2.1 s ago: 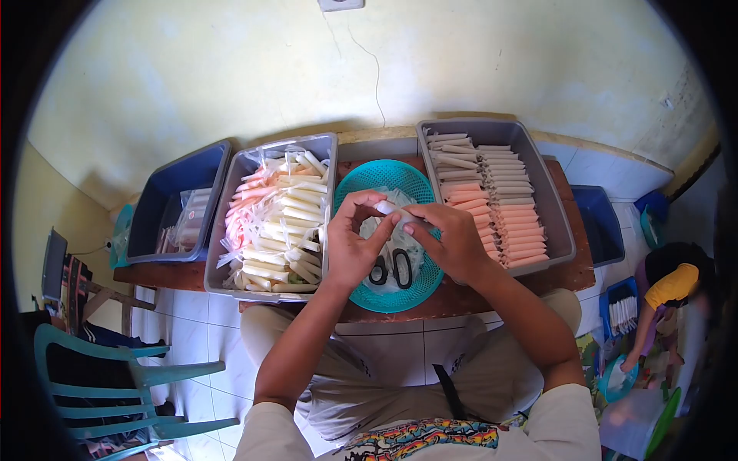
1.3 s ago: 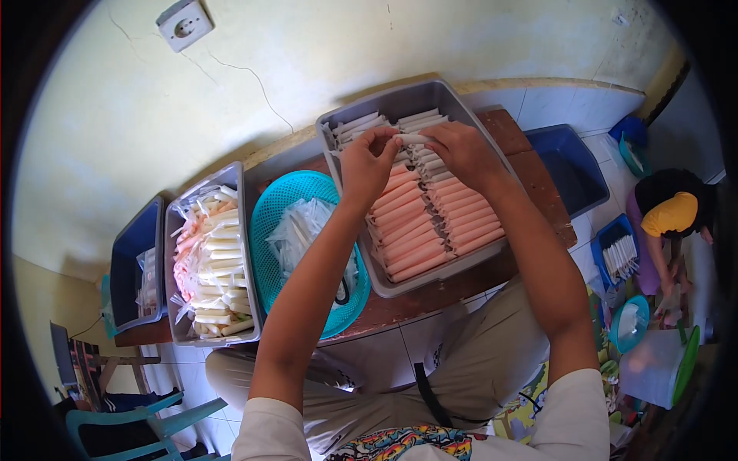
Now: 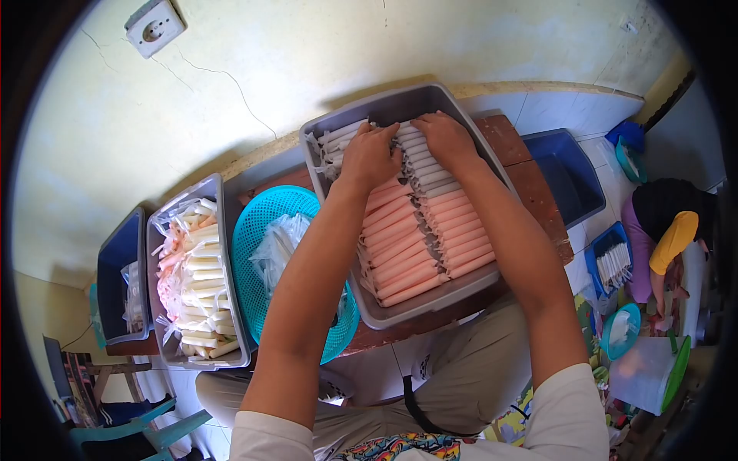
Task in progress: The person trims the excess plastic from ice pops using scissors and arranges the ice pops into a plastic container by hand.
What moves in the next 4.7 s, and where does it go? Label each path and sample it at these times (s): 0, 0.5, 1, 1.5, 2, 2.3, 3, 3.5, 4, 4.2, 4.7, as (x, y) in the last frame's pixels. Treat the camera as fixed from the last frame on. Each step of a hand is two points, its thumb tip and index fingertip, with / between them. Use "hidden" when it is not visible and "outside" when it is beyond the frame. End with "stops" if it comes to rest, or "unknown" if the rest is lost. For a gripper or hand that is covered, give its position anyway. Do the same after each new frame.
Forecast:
white ice pop: hidden hidden hidden hidden (375, 140) (373, 150) (379, 155) (402, 156) (333, 203) (295, 221) (256, 237)
left hand: (396, 149)/(395, 124) (395, 153)/(397, 127) (393, 153)/(400, 127) (390, 148)/(399, 127) (354, 143)/(368, 124) (352, 162)/(362, 148) (357, 163)/(366, 151) (386, 163)/(389, 151) (328, 212)/(304, 184) (289, 224)/(270, 200) (261, 249)/(252, 226)
right hand: (426, 127)/(414, 122) (424, 130)/(411, 120) (428, 136)/(412, 120) (430, 138)/(415, 120) (397, 143)/(387, 127) (385, 159)/(383, 145) (387, 159)/(387, 150) (411, 155)/(410, 143) (359, 211)/(356, 195) (320, 237)/(315, 223) (274, 251)/(273, 232)

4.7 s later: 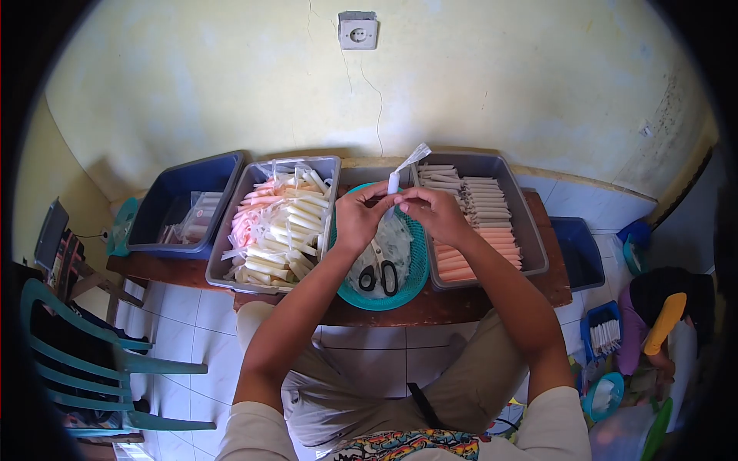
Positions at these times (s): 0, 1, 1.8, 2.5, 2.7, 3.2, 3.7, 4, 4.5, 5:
white ice pop: (392, 192) (379, 230) (351, 227) (339, 222) (342, 224) (344, 225) (328, 215) (325, 213) (336, 220) (337, 220)
left hand: (396, 199)/(394, 185) (385, 241)/(383, 221) (351, 237)/(354, 216) (338, 231)/(339, 213) (341, 232)/(342, 214) (341, 232)/(344, 215) (328, 223)/(328, 206) (323, 221)/(325, 205) (330, 226)/(337, 211) (334, 227)/(339, 212)
right hand: (402, 205)/(399, 197) (400, 207)/(400, 214) (399, 201)/(394, 198) (371, 255)/(373, 230) (369, 270)/(377, 241) (376, 274)/(386, 240) (372, 274)/(382, 243) (375, 276)/(378, 234) (370, 271)/(371, 229) (369, 270)/(372, 230)

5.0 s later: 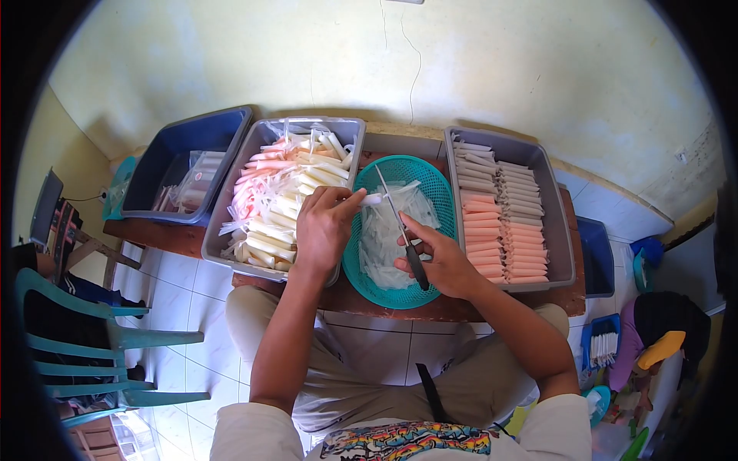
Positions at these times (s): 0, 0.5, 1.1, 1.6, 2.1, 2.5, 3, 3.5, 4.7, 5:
white ice pop: (360, 201) (358, 203) (360, 203) (364, 205) (371, 206) (384, 206) (398, 212) (464, 199) (518, 164) (517, 165)
left hand: (354, 208)/(363, 191) (353, 209)/(362, 194) (357, 212)/(363, 194) (361, 213)/(366, 196) (368, 215)/(373, 196) (387, 216)/(385, 196) (404, 217)/(396, 207) (456, 193)/(450, 181) (499, 173)/(507, 160) (500, 176)/(506, 159)
right hand: (393, 267)/(399, 216) (390, 266)/(399, 217) (385, 253)/(404, 213) (398, 256)/(404, 221) (394, 243)/(401, 217) (400, 222)/(402, 204) (407, 229)/(412, 215) (475, 211)/(476, 199) (527, 166)/(524, 166) (524, 165)/(523, 169)

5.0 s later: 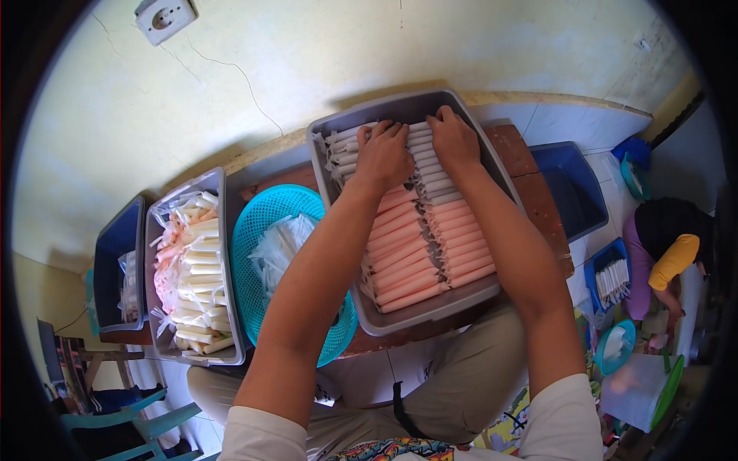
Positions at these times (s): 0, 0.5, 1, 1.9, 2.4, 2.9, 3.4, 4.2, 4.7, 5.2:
left hand: (402, 151)/(405, 125) (405, 154)/(404, 129) (404, 154)/(405, 129) (394, 143)/(406, 120) (338, 179)/(342, 154) (277, 256)/(271, 239) (329, 239)/(331, 217) (354, 182)/(364, 176) (357, 181)/(360, 180) (370, 182)/(369, 171)
right hand: (432, 121)/(435, 126) (432, 124)/(433, 128) (434, 127)/(434, 130) (443, 147)/(437, 132) (382, 213)/(376, 183) (322, 266)/(310, 238) (363, 200)/(355, 170) (398, 176)/(395, 164) (395, 174)/(397, 169) (413, 176)/(416, 164)

